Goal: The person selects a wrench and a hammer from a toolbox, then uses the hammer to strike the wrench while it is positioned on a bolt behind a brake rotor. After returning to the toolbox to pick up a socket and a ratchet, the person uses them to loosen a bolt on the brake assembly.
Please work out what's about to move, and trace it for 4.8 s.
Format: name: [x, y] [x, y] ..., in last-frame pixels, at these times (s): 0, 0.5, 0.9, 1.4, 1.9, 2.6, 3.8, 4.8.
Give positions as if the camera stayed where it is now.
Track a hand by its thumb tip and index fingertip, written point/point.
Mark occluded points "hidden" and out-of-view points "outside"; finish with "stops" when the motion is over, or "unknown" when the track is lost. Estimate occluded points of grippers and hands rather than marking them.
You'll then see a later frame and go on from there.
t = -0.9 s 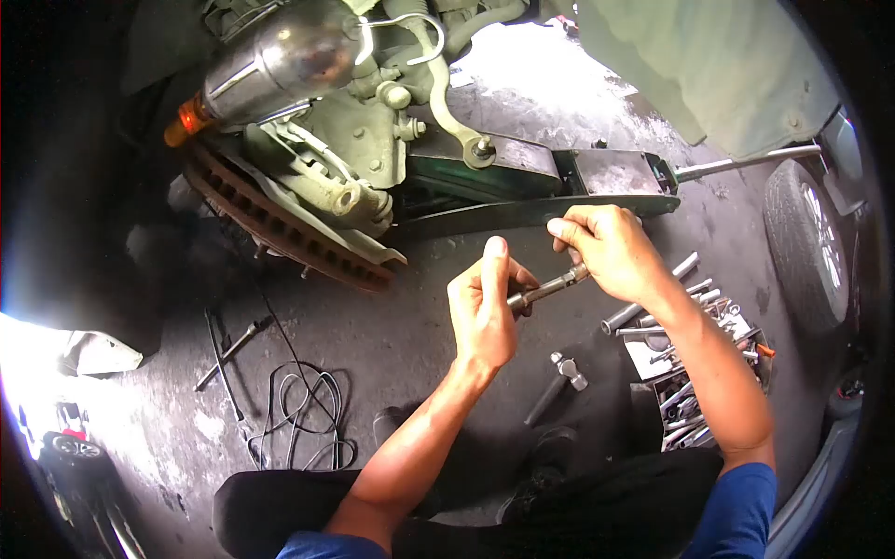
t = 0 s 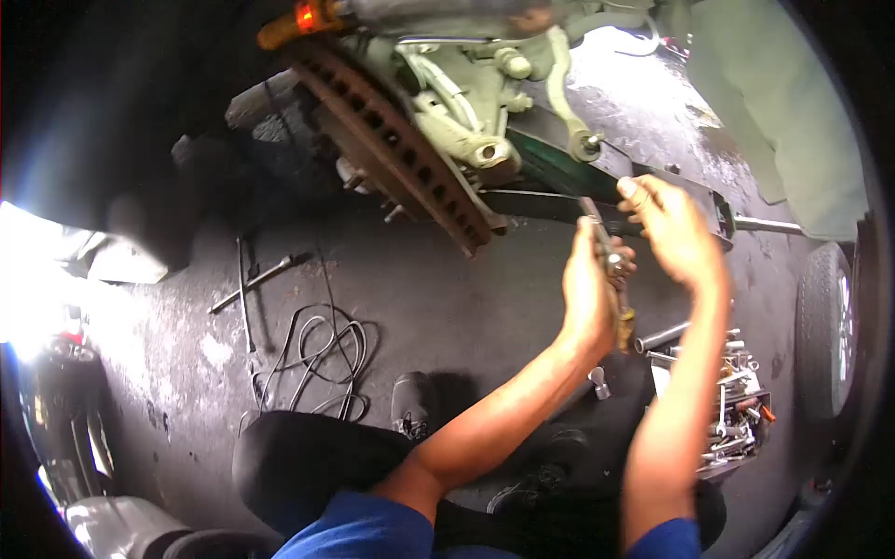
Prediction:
ratchet wrench with yellow-brown handle and socket: [613, 273] [609, 262] [555, 279] [549, 279] [550, 277] [538, 258] [530, 258] [544, 266]
left hand: [583, 220]/[608, 232] [621, 290]/[598, 292] [537, 339]/[525, 321] [530, 363]/[509, 343] [540, 371]/[511, 337] [542, 294]/[515, 285] [519, 316]/[496, 329] [454, 360]/[421, 315]
right hand: [620, 186]/[628, 194] [605, 233]/[591, 236] [562, 217]/[547, 216] [555, 229]/[537, 217] [547, 227]/[530, 216] [586, 265]/[534, 217] [541, 229]/[535, 235] [542, 219]/[529, 216]

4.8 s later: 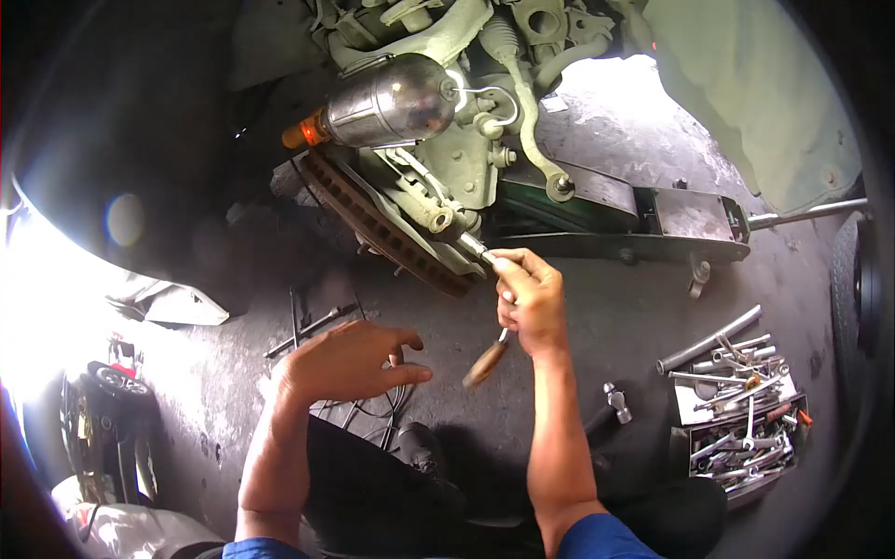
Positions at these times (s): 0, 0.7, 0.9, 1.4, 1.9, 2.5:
ratchet wrench with yellow-brown handle and socket: [508, 300] [515, 307] [566, 289] [509, 180] stops
left hand: [431, 374]/[415, 344] [391, 335]/[381, 312] [391, 344]/[381, 317] [457, 372]/[455, 339] [506, 355]/[516, 312] [542, 230]/[534, 244]
right hand: [502, 262]/[492, 262] [509, 261]/[491, 262] [559, 253]/[543, 252] [482, 138]/[463, 141] [484, 133]/[464, 139] [465, 150]/[448, 153]

